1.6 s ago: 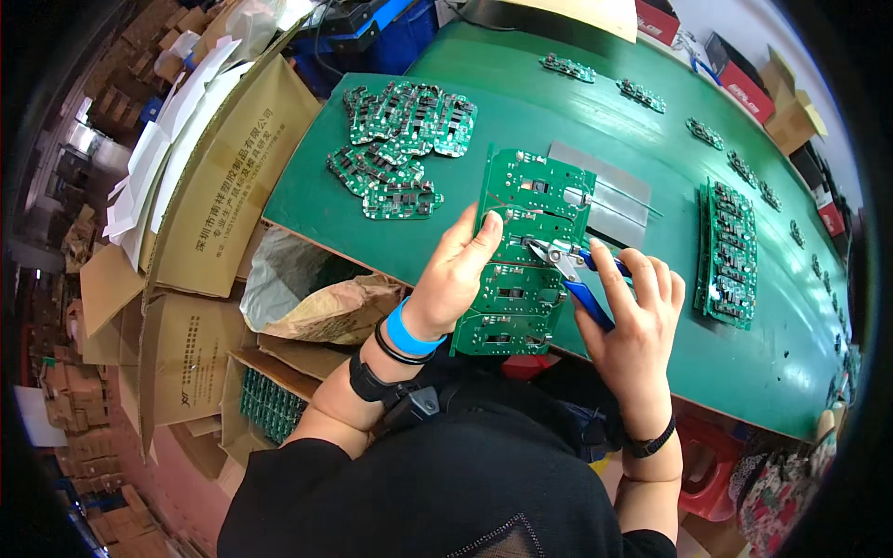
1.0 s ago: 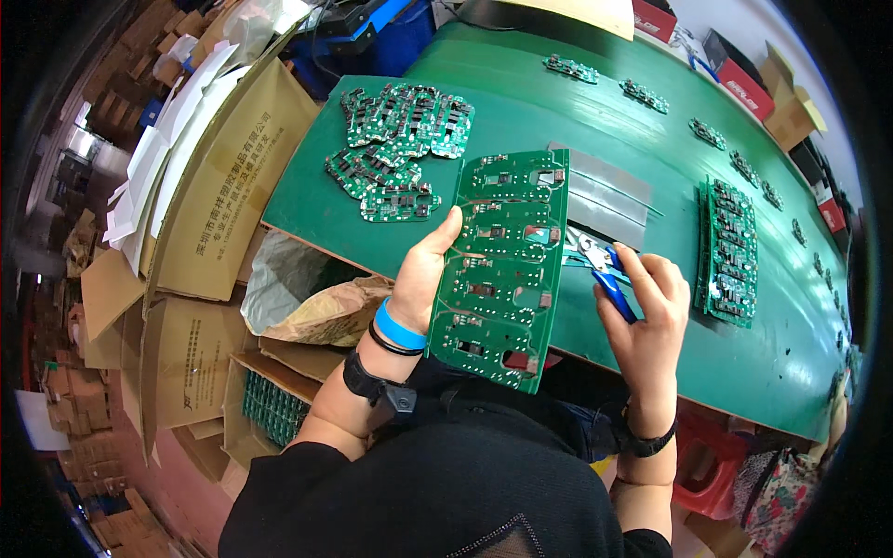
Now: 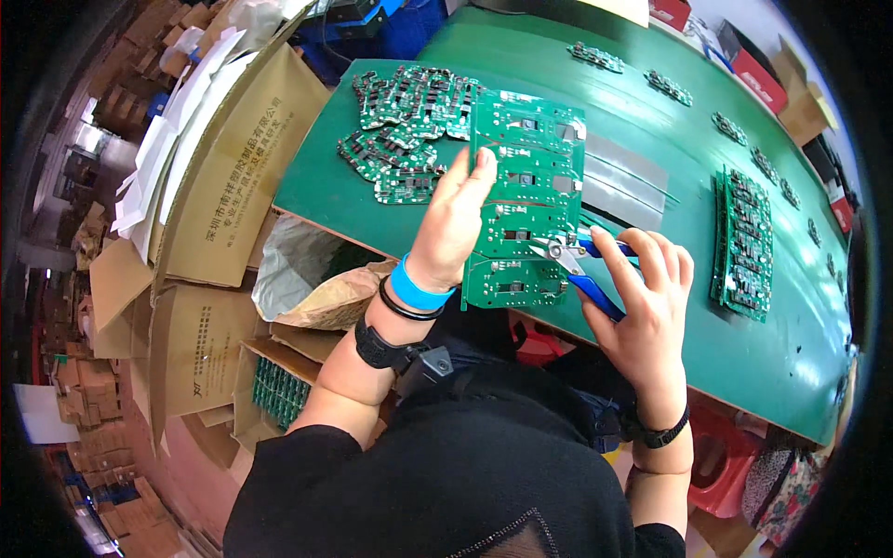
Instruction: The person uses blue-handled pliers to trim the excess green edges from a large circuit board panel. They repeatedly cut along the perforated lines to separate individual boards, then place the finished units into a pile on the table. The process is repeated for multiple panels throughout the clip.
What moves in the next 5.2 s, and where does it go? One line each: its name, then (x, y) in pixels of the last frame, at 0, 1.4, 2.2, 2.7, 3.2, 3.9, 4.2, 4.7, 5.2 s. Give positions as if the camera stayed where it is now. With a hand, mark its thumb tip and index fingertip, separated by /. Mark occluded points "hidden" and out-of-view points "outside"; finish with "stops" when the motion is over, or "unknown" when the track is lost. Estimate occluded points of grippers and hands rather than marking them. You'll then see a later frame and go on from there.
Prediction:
blue-handled cutting pliers: (576, 266) (621, 248) (579, 291) (558, 288) (561, 289) (572, 279) (627, 251) (629, 271) (675, 312)
green circuit board panel: (523, 204) (511, 223) (513, 185) (514, 181) (516, 179) (513, 184) (510, 230) (515, 240) (560, 271)
left hand: (488, 149)/(517, 141) (465, 166)/(524, 171) (464, 131)/(496, 116) (477, 126)/(500, 110) (481, 123)/(507, 108) (467, 133)/(488, 114) (466, 167)/(531, 168) (476, 182)/(541, 184) (527, 194)/(597, 210)
right hand: (597, 295)/(601, 234) (624, 277)/(642, 227) (594, 319)/(603, 257) (583, 315)/(585, 255) (579, 323)/(584, 258) (590, 312)/(597, 253) (627, 276)/(646, 229) (623, 299)/(653, 243) (627, 284)/(642, 242)

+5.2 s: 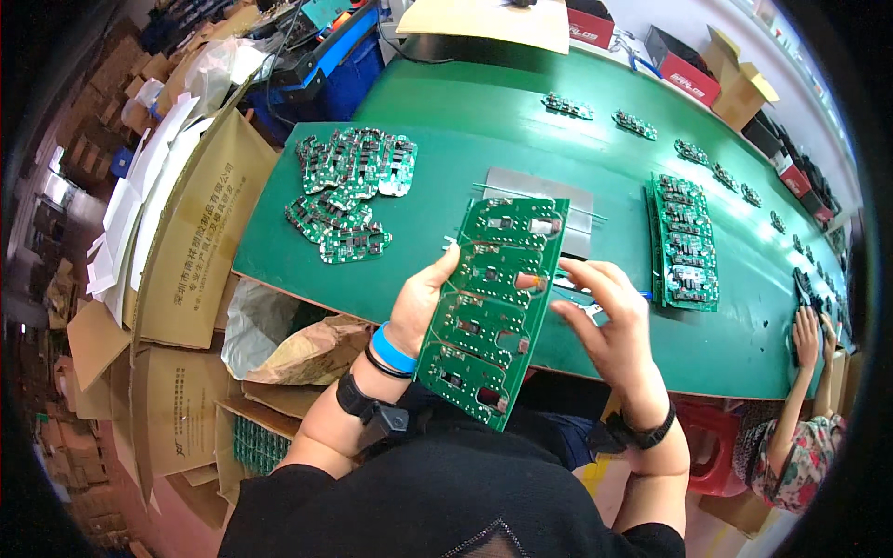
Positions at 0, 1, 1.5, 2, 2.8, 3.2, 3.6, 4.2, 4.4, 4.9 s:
green circuit board panel: (491, 304) (553, 140) (569, 184) (552, 170) (530, 172) (528, 192) (538, 179) (536, 169) hidden hidden
small green circuit board: hidden hidden hidden hidden hidden hidden hidden (484, 160) (482, 121) (521, 121)
small green circuit board: hidden hidden hidden hidden hidden hidden hidden (519, 156) (516, 96) (535, 95)
small green circuit board: hidden hidden hidden hidden hidden hidden hidden (557, 169) (570, 157) (586, 200)
small green circuit board: hidden hidden hidden hidden hidden hidden hidden (587, 194) (605, 208) (617, 264)
left hand: (453, 239)/(519, 243) (538, 130)/(570, 107) (572, 171)/(606, 161) (579, 149)/(586, 128) (562, 143)/(562, 137) (575, 150)/(575, 149) (530, 186)/(538, 172) (524, 134)/(520, 131) (509, 83)/(496, 82) (520, 84)/(503, 83)
right hand: (557, 306)/(565, 265) (584, 261)/(593, 267) (597, 257)/(587, 243) (589, 266)/(574, 244) (599, 285)/(599, 263) (592, 209)/(583, 189) (582, 185)/(579, 171) (565, 149)/(570, 152) (575, 156)/(576, 147) (598, 209)/(599, 198)

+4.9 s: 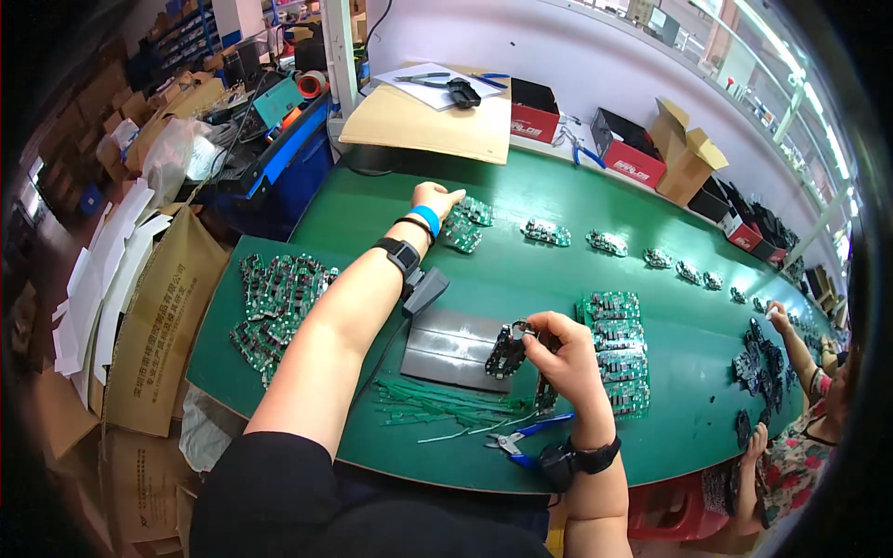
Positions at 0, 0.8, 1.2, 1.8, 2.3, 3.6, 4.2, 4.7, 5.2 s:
green circuit board panel: (617, 352) (617, 352) (617, 352) (617, 352) (617, 352) (612, 343) (631, 339) (452, 412) (383, 382)
small green circuit board: (462, 234) (504, 239) stops
small green circuit board: (474, 211) (422, 221) stops
small green circuit board: (507, 350) (548, 327) (551, 337) (458, 252) (345, 187) (318, 270) stops
small green circuit board: (546, 392) (556, 389) (550, 388) (537, 384) (508, 368) (258, 299) (245, 298) (245, 306) hidden
left hand: (463, 193)/(447, 191) (496, 217)/(489, 243) (473, 400)/(473, 388) (460, 247)/(462, 223) (344, 182)/(340, 183) (275, 313)/(264, 287) (259, 316)/(236, 292) (426, 392)/(453, 368) (352, 355)/(380, 341)
right hand: (527, 341)/(529, 328) (559, 332)/(562, 321) (558, 323)/(561, 313) (553, 322)/(549, 311) (529, 339)/(524, 338) (584, 350)/(617, 290) (608, 350)/(652, 290) (510, 421)/(536, 352) (549, 471)/(564, 428)

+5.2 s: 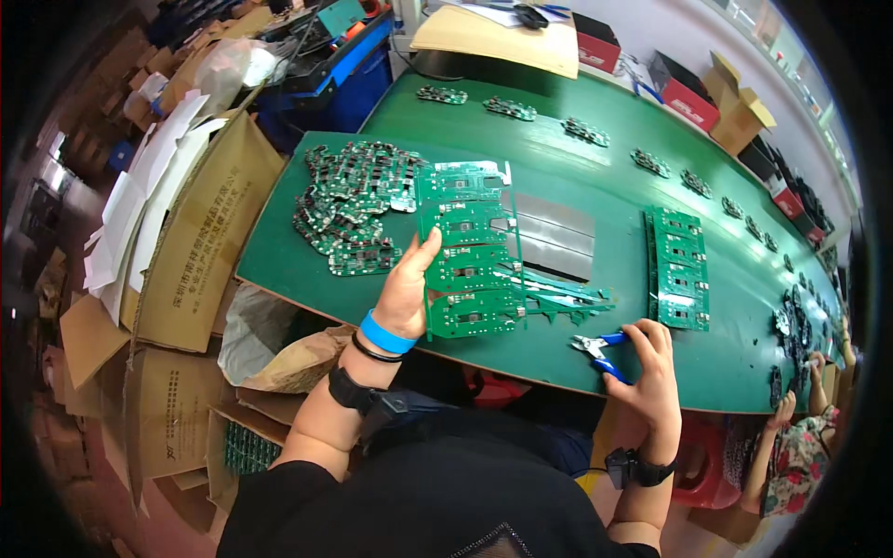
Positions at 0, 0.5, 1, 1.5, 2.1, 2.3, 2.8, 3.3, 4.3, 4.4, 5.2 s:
blue-handled cutting pliers: (601, 353) (579, 288) (551, 268) (554, 268) (556, 268) (556, 266) (548, 284) (568, 281) (528, 290) (528, 290) (541, 284)
green circuit board panel: (469, 250) (480, 283) (485, 296) (487, 296) (491, 298) (491, 296) (455, 289) (458, 282) (479, 284) (478, 284) (453, 289)
left hand: (433, 229)/(460, 219) (444, 263)/(464, 241) (451, 282)/(467, 251) (451, 284)/(468, 256) (455, 285)/(472, 255) (454, 281)/(472, 253) (409, 254)/(469, 245) (404, 252)/(463, 248) (439, 257)/(456, 230) (439, 257)/(456, 230) (408, 256)/(467, 246)
right hand: (613, 378)/(630, 331) (585, 318)/(592, 259) (560, 297)/(568, 234) (570, 297)/(574, 236) (569, 296)/(573, 237) (565, 295)/(569, 241) (559, 311)/(564, 261) (574, 308)/(588, 256) (544, 316)/(545, 260) (544, 316)/(545, 261) (547, 314)/(555, 263)

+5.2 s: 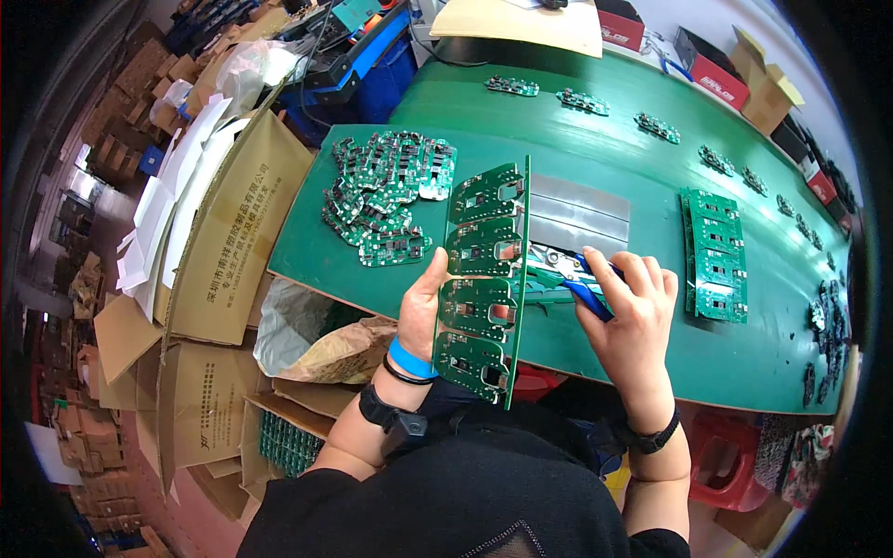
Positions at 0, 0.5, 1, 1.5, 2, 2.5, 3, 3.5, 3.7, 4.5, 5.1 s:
blue-handled cutting pliers: (576, 275) (573, 291) (546, 302) (545, 300) (584, 280) (569, 277) (538, 329) (533, 326) stops
green circuit board panel: (484, 280) (494, 259) (498, 253) (494, 252) (478, 264) (479, 271) (478, 238) stops
left hand: (438, 247)/(499, 234) (443, 231)/(469, 208) (454, 227)/(474, 199) (451, 224)/(472, 197) (426, 233)/(481, 226) (434, 238)/(500, 233) (431, 209)/(457, 189) (432, 208)/(453, 186) (430, 207)/(453, 187) (444, 206)/(467, 184) (445, 205)/(469, 185)
right hand: (582, 306)/(590, 252) (589, 321)/(594, 260) (565, 330)/(564, 271) (566, 325)/(561, 272) (591, 310)/(597, 258) (581, 302)/(585, 251) (561, 357)/(558, 296) (557, 355)/(549, 294) (559, 352)/(548, 294) (568, 341)/(544, 288) (565, 341)/(541, 286)

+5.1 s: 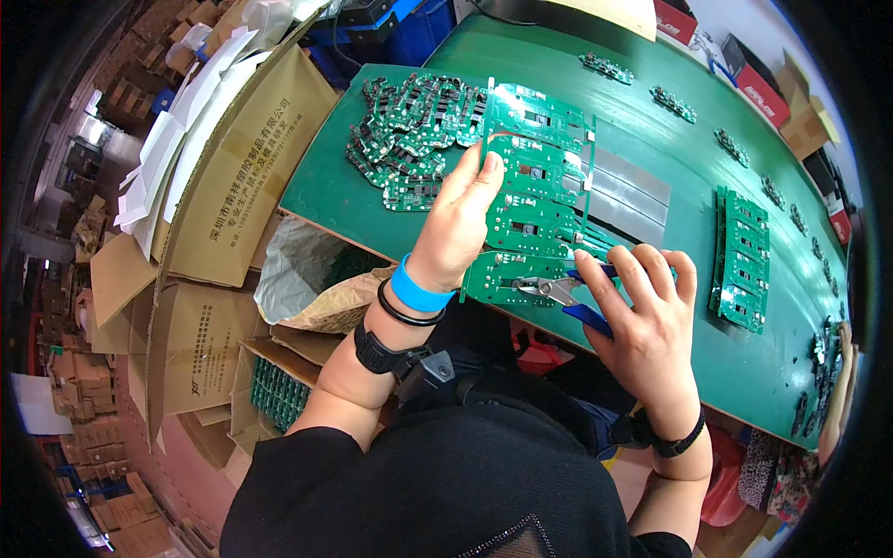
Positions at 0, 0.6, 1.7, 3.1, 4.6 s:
blue-handled cutting pliers: (571, 294) (568, 294) (615, 275) (693, 312) (693, 312)
green circuit board panel: (532, 199) (520, 192) (504, 231) (643, 130) (652, 168)
left hand: (496, 155)/(522, 138) (480, 150)/(507, 132) (471, 188)/(534, 181) (641, 118)/(662, 94) (665, 157)/(677, 138)
right hand: (598, 320)/(588, 259) (594, 326)/(587, 262) (617, 307)/(640, 251) (630, 263)/(636, 268) unknown

